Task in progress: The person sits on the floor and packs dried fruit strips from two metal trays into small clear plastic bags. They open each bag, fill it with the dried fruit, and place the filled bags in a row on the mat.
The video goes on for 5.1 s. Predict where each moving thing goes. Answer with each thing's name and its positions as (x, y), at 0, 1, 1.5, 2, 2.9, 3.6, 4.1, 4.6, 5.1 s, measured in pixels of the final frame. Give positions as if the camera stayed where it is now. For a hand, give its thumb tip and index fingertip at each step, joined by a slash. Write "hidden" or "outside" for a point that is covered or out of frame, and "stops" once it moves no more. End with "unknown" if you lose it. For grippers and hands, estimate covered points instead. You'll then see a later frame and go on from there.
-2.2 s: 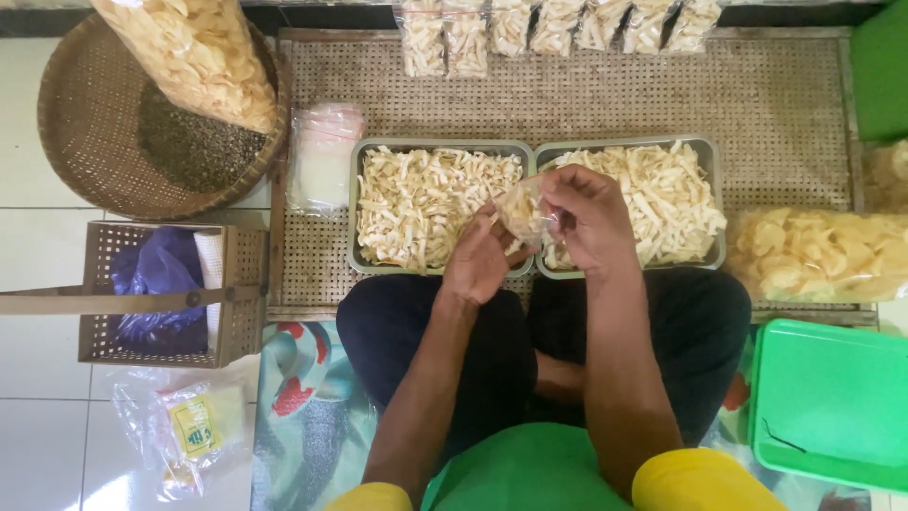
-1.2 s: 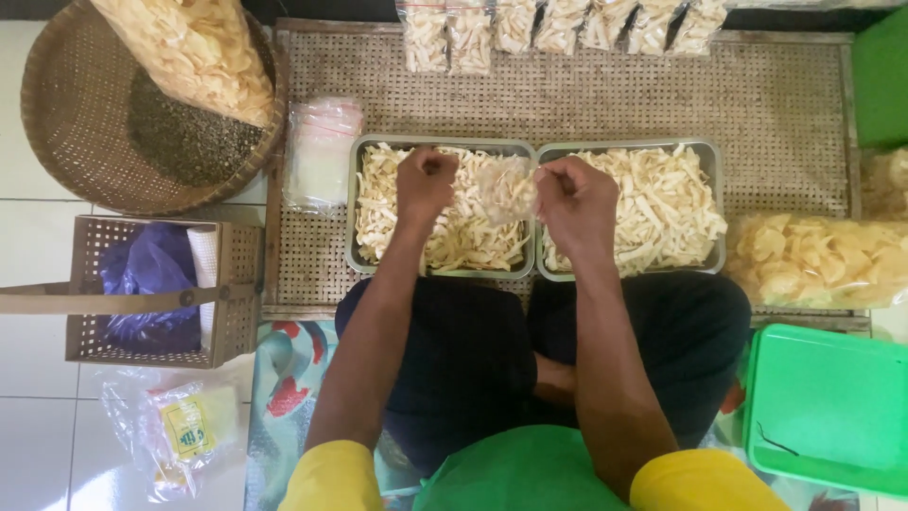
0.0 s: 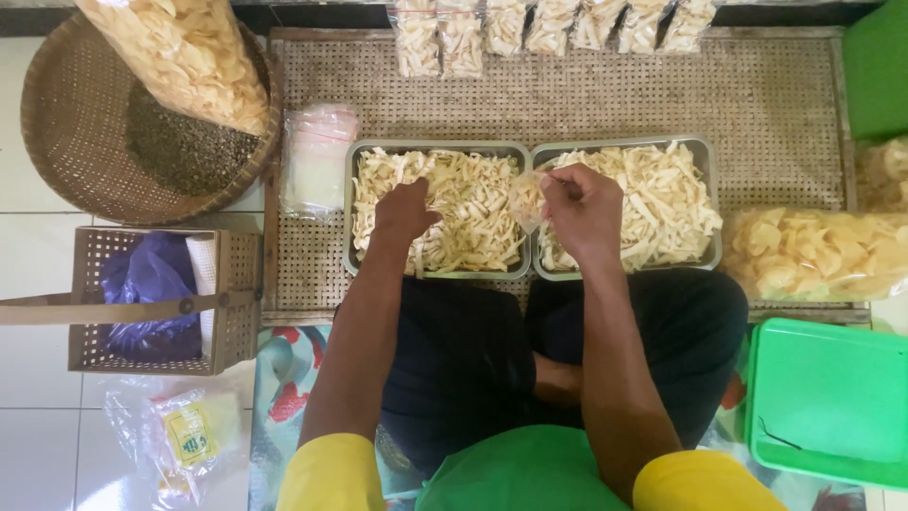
small clear zip bag of dried fruit strips: (528, 200) (519, 206) (511, 211) (505, 210) (499, 214) (504, 219) (499, 221) (501, 221) (521, 207)
left hand: (438, 218)/(426, 198) (471, 200)/(463, 200) (507, 221)/(498, 220) (470, 197)/(478, 187) (447, 179)/(483, 187) (501, 207)/(497, 192) (493, 200)/(489, 183) (492, 200)/(484, 188) (418, 147)/(410, 142)
right hand: (548, 181)/(541, 183) (537, 191)/(531, 191) (521, 194)/(519, 196) (521, 192)/(515, 196) (537, 182)/(530, 186) (528, 197)/(523, 197) (527, 216)/(520, 205) (518, 205)/(513, 202) (536, 190)/(533, 189)

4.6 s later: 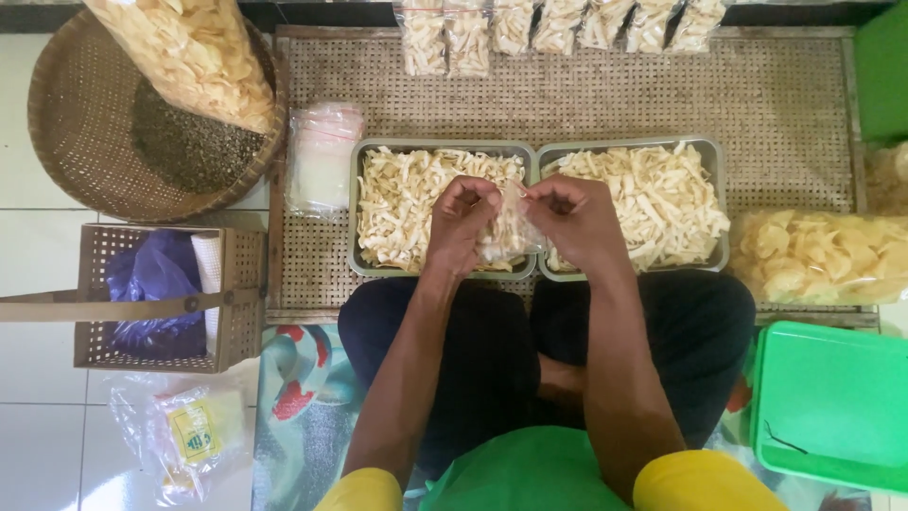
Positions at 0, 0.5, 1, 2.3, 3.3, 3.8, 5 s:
small clear zip bag of dried fruit strips: (506, 221) (527, 207) (537, 203) (519, 220) (519, 218) (516, 218) (519, 196)
left hand: (498, 200)/(489, 188) (424, 146)/(415, 141) (435, 226)/(432, 188) (451, 180)/(442, 172) (502, 213)/(504, 208) (511, 221)/(508, 228) (513, 201)/(500, 174)
right hand: (524, 205)/(519, 203) (542, 190)/(539, 189) (553, 183)/(551, 181) (526, 204)/(527, 207) (530, 203)/(525, 204) (532, 207)/(524, 201) (541, 165)/(533, 155)

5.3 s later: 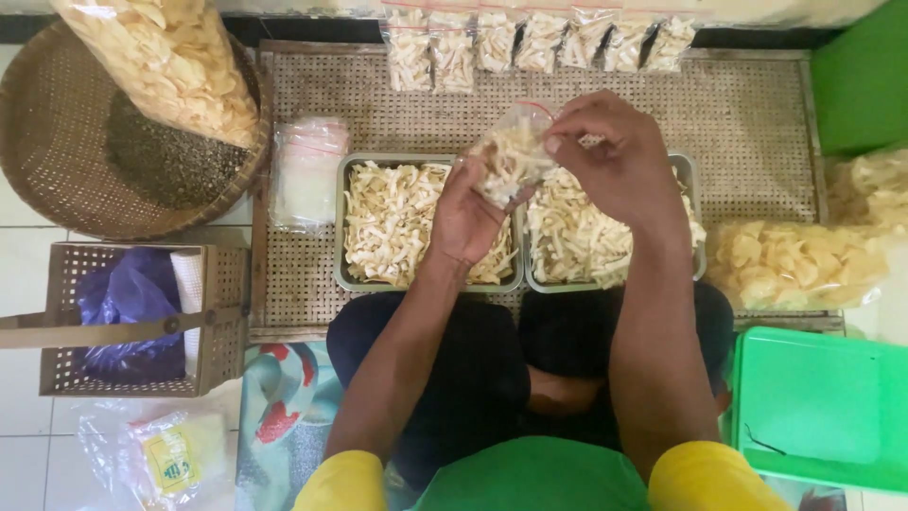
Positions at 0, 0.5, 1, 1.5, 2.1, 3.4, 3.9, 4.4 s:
small clear zip bag of dried fruit strips: (514, 153) (511, 143) (502, 173) (507, 182) (506, 189) (501, 200) (504, 194) (486, 191)
left hand: (480, 161)/(497, 144) (490, 156)/(483, 124) (490, 156)/(487, 149) (483, 161)/(482, 157) (482, 159)/(484, 159) (500, 178)/(497, 183) (499, 175)/(491, 176) (443, 147)/(456, 167)
right hand: (548, 140)/(544, 136) (535, 131)/(520, 127) (517, 154)/(506, 148) (529, 160)/(523, 146) (530, 163)/(529, 162) (510, 181)/(509, 179) (518, 179)/(526, 184) (489, 210)/(497, 186)

